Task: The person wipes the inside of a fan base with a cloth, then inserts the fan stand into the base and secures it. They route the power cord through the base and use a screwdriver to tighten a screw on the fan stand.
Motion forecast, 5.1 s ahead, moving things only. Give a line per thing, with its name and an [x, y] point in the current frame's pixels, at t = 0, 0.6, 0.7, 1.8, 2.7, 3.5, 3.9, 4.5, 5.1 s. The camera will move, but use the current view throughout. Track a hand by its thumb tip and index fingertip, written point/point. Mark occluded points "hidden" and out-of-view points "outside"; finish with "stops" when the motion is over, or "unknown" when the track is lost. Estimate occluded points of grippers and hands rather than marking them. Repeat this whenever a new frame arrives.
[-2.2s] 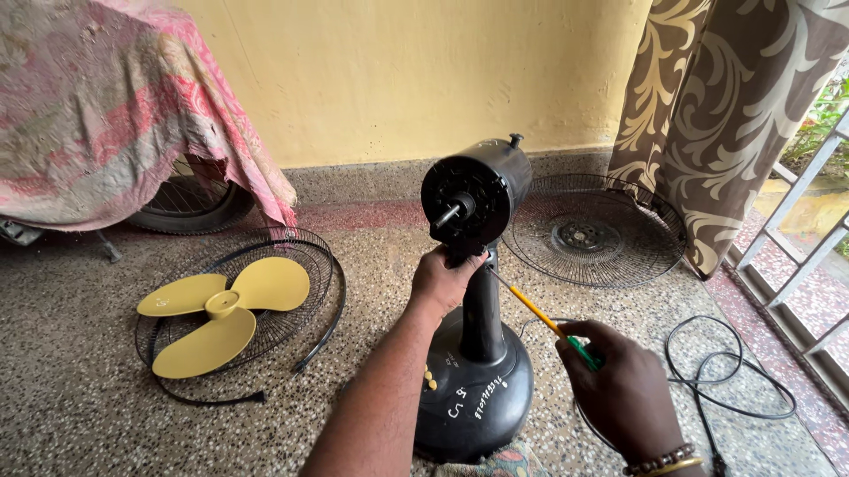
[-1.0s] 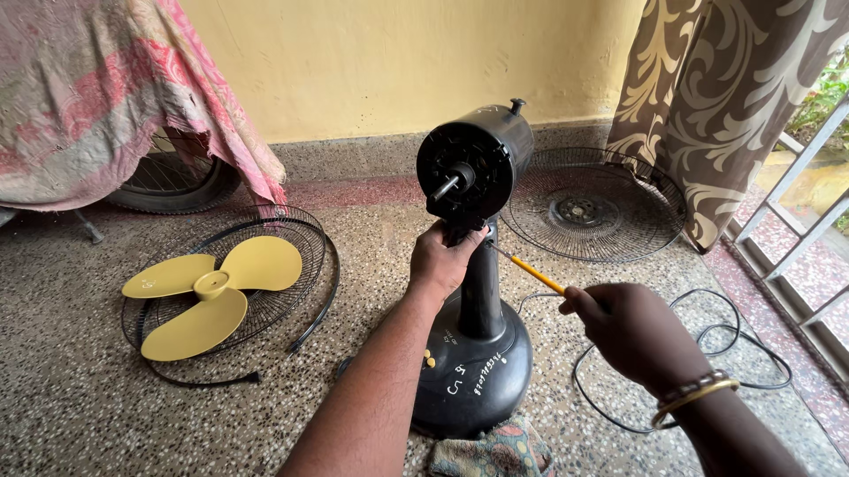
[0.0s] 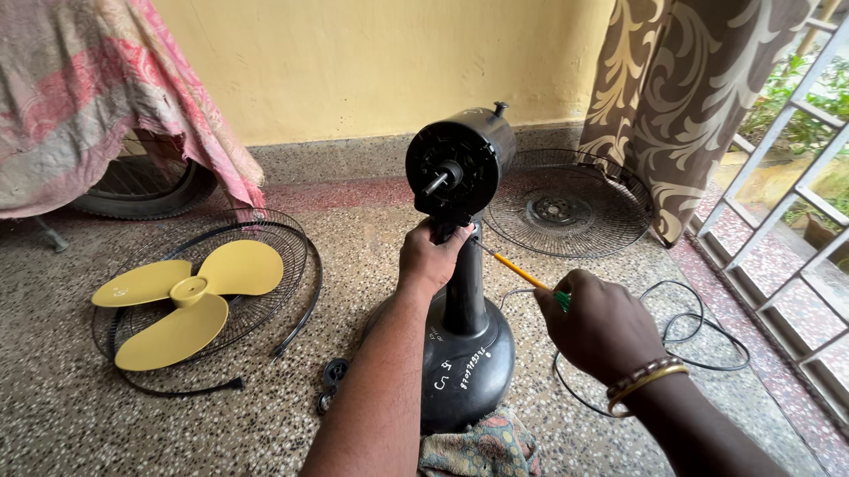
right hand: [544, 292]/[554, 310] [545, 287]/[555, 297] [550, 281]/[549, 308] [539, 301]/[561, 288] [550, 299]/[580, 313] [562, 293]/[577, 332] [552, 303]/[581, 317] [563, 297]/[579, 312] [565, 298]/[580, 327]

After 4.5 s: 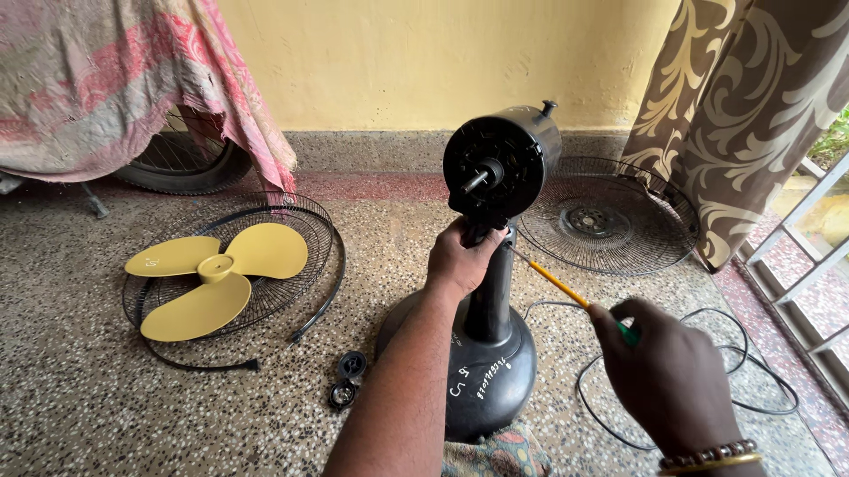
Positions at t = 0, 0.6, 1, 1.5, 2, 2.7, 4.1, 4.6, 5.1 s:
right hand: [599, 315]/[613, 332] [600, 316]/[613, 349] [588, 320]/[618, 332] [588, 318]/[619, 322] [583, 318]/[619, 327] [603, 312]/[614, 345] [592, 321]/[618, 320] [584, 321]/[598, 342] [577, 318]/[599, 304]

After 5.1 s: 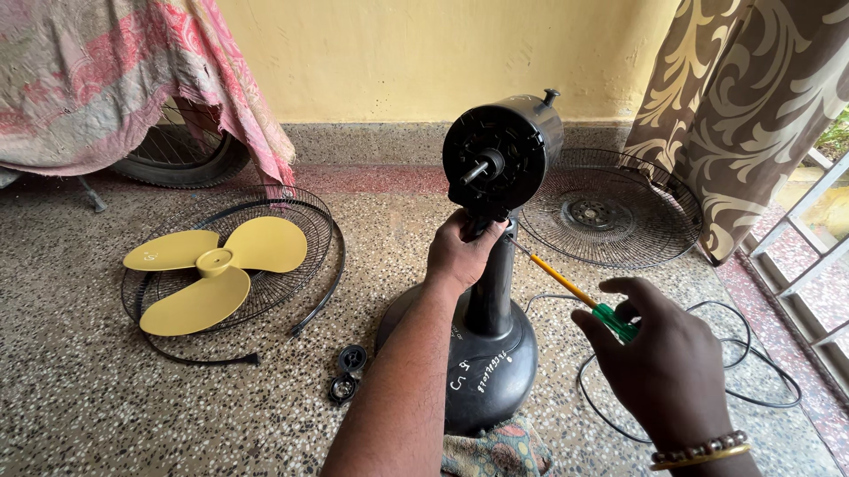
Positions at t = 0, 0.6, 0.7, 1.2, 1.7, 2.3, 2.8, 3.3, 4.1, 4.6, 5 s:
yellow screwdriver with green handle: [576, 290] [578, 291] [575, 289] [577, 296] [611, 297] [552, 250] [538, 248] [544, 250] [536, 274] [540, 264] [535, 265]
left hand: [504, 223]/[489, 221] [505, 224]/[492, 218] [505, 223]/[491, 217] [505, 226]/[485, 220] [491, 241]/[486, 228] [480, 218]/[482, 220] [479, 221]/[485, 227] [477, 221]/[473, 211] [344, 346]/[347, 345] [427, 263]/[425, 254] [500, 246]/[490, 227]
right hand: [582, 313]/[603, 299] [590, 317]/[602, 315] [589, 315]/[601, 313] [592, 323]/[607, 317] [629, 317]/[634, 327] [547, 277]/[540, 277] [532, 273]/[522, 275] [545, 271]/[532, 273] [539, 293]/[528, 293] [542, 283]/[532, 284] [539, 279]/[524, 282]

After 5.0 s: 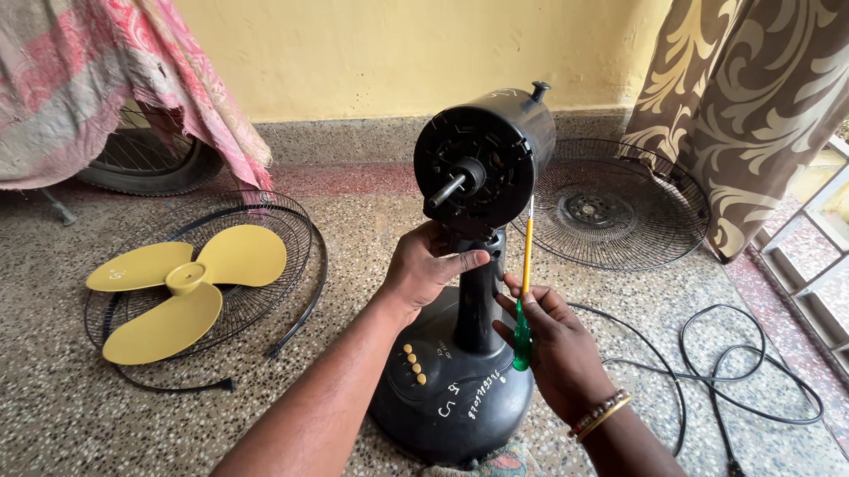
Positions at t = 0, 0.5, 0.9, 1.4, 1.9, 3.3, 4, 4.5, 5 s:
yellow screwdriver with green handle: [525, 276] [517, 277] [552, 277] [548, 254] [449, 411] hidden hidden hidden hidden
black fan motor head: [483, 160] [480, 161] [479, 159] [487, 159] [505, 160] [559, 153] [552, 160] [554, 164] [526, 153]
small metal bolt: [503, 277] [499, 280] [497, 270] [493, 258] [407, 426] hidden hidden hidden hidden
left hand: [486, 258]/[475, 235] [481, 255]/[480, 238] [479, 252]/[479, 234] [479, 254]/[475, 232] [485, 259]/[479, 222] [487, 262]/[482, 240] [480, 237]/[473, 225] [535, 245]/[524, 224] [523, 230]/[520, 210]
right hand: [530, 292]/[513, 295] [518, 301]/[503, 303] [519, 278]/[522, 290] [502, 255]/[510, 265] [410, 439]/[424, 438] [342, 465]/[338, 450] [535, 281]/[529, 287] [511, 255]/[502, 258] [521, 261]/[517, 267]

